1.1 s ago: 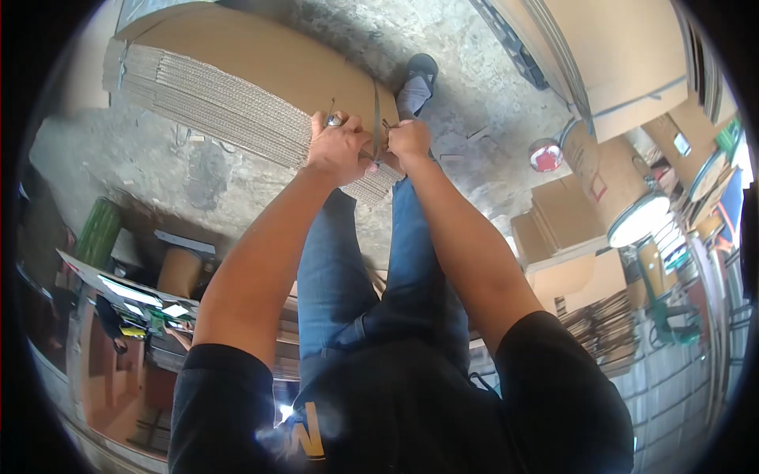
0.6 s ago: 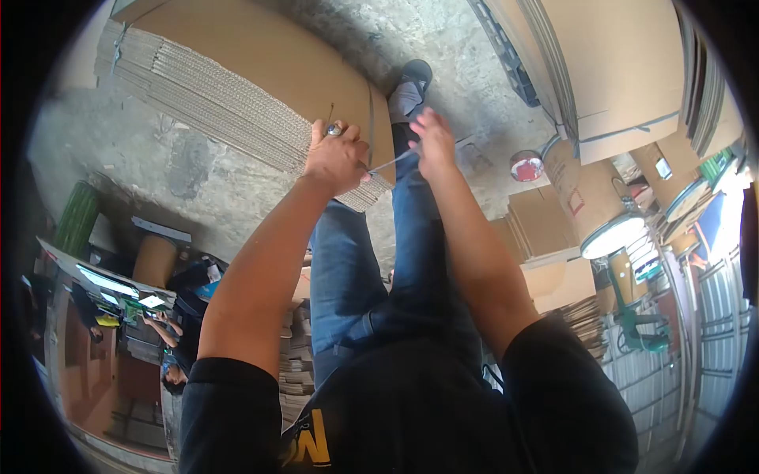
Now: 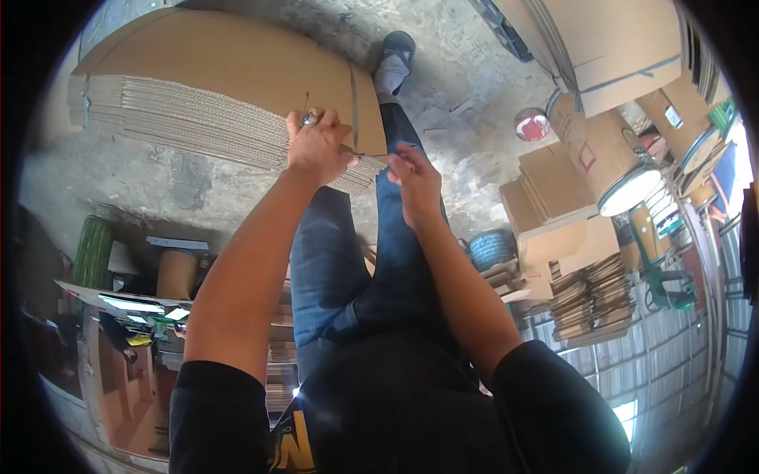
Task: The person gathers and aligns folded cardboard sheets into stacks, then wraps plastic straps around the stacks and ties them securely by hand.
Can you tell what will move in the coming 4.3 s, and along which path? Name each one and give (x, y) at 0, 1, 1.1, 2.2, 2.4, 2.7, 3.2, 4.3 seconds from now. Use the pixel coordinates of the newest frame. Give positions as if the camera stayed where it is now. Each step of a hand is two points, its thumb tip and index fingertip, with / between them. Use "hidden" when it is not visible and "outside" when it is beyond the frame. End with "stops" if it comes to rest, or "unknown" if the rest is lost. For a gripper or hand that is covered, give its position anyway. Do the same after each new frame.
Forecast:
grey-blue plastic strap: (361, 154) (355, 134) (354, 136) (356, 134) (357, 146) stops
left hand: (351, 158)/(347, 134) (337, 115)/(350, 106) (341, 115)/(352, 109) (351, 117)/(343, 98) (348, 149)/(337, 117) stops
right hand: (392, 159)/(395, 148) (351, 119)/(349, 129) (351, 121)/(349, 131) (366, 109)/(364, 108) (376, 108)/(376, 110) (374, 118)/(378, 120) (360, 117)/(370, 128) (360, 116)/(369, 122)

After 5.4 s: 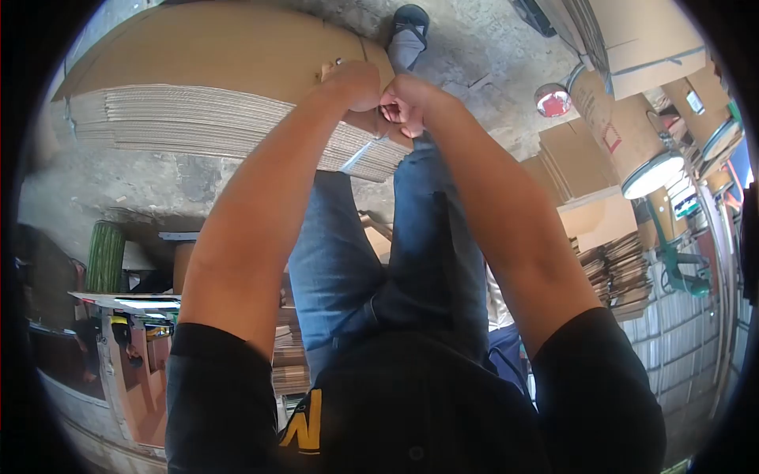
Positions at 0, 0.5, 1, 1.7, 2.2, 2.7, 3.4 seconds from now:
left hand: (370, 96)/(364, 92) (372, 102)/(360, 106) (374, 95)/(375, 95) (379, 118)/(377, 116) (376, 114)/(379, 115) (376, 108)/(377, 106) (373, 120)/(371, 120)
right hand: (377, 103)/(380, 100) (378, 117)/(376, 107) (375, 117)/(378, 110) (392, 131)/(392, 130) (380, 122)/(380, 124) (379, 124)/(379, 120) (384, 121)/(377, 122)

